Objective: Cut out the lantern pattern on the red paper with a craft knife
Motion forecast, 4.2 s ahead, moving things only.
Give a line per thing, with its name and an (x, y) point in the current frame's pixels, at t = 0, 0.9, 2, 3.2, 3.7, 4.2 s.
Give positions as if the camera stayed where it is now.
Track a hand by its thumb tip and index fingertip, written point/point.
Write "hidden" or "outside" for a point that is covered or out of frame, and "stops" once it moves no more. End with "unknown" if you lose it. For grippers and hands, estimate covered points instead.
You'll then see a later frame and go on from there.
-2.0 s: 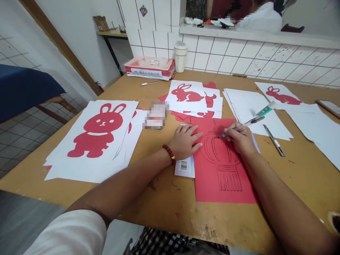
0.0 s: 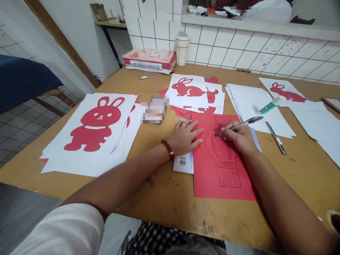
black and clear pen: (240, 125) (239, 128) (238, 130) (239, 136) stops
right hand: (220, 128)/(226, 132) (219, 131)/(225, 135) (219, 134)/(225, 138) (221, 137)/(227, 143) stops

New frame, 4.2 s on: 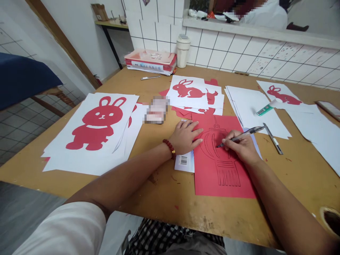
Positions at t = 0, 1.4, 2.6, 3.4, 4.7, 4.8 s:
black and clear pen: (241, 137) (241, 139) (241, 141) (238, 128) (233, 132) (233, 132)
right hand: (220, 139)/(227, 144) (220, 144)/(227, 148) (222, 150)/(230, 152) (222, 125)/(228, 131) (220, 128)/(222, 131) (220, 127)/(221, 131)

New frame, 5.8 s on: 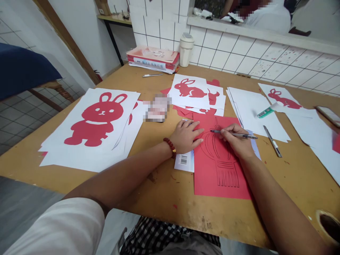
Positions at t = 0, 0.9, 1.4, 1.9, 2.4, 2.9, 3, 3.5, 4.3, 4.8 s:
left hand: (203, 139)/(203, 131) (202, 139)/(203, 131) (203, 140)/(203, 131) (202, 140)/(203, 131) (202, 140)/(203, 131) (202, 140)/(203, 131) (202, 140)/(203, 131) (202, 140)/(203, 131) (197, 135)/(201, 128) (198, 135)/(201, 128)

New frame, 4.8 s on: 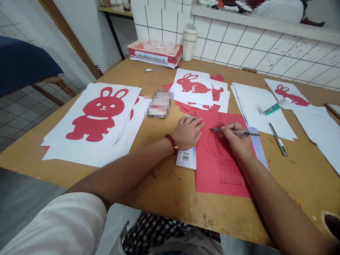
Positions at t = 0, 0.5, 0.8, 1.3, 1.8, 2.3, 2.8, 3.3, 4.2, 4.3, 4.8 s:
right hand: (222, 127)/(223, 132) (220, 126)/(223, 131) (220, 127)/(223, 132) (220, 127)/(221, 132) (219, 127)/(220, 132) (218, 128)/(220, 132) (218, 128)/(219, 132) (223, 126)/(225, 131) (217, 129)/(219, 134) stops

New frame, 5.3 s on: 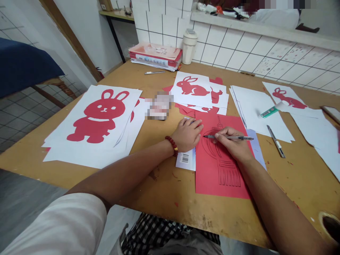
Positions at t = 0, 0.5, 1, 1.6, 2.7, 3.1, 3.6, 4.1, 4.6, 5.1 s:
black and clear pen: (228, 137) (229, 137) (228, 138) (228, 138) (228, 141) (228, 142) (230, 142) (231, 142) stops
right hand: (215, 134)/(217, 138) (214, 134)/(216, 137) (214, 135)/(216, 139) (214, 136)/(216, 140) (214, 140)/(216, 143) (214, 140)/(217, 143) (214, 142)/(217, 145) (216, 143)/(219, 147) (218, 144)/(220, 148) (218, 146)/(223, 150)

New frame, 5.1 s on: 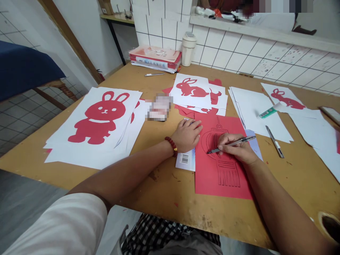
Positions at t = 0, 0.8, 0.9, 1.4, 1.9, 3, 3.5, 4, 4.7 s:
black and clear pen: (232, 144) (236, 146) (236, 146) (243, 135) (234, 143) (230, 142) (230, 141) (231, 138) (233, 132)
right hand: (217, 147)/(222, 151) (222, 149)/(228, 153) (223, 149)/(229, 153) (230, 137)/(231, 131) (218, 149)/(220, 149) (213, 146)/(216, 148) (212, 144)/(215, 146) (215, 137)/(216, 139) (218, 130)/(220, 133)

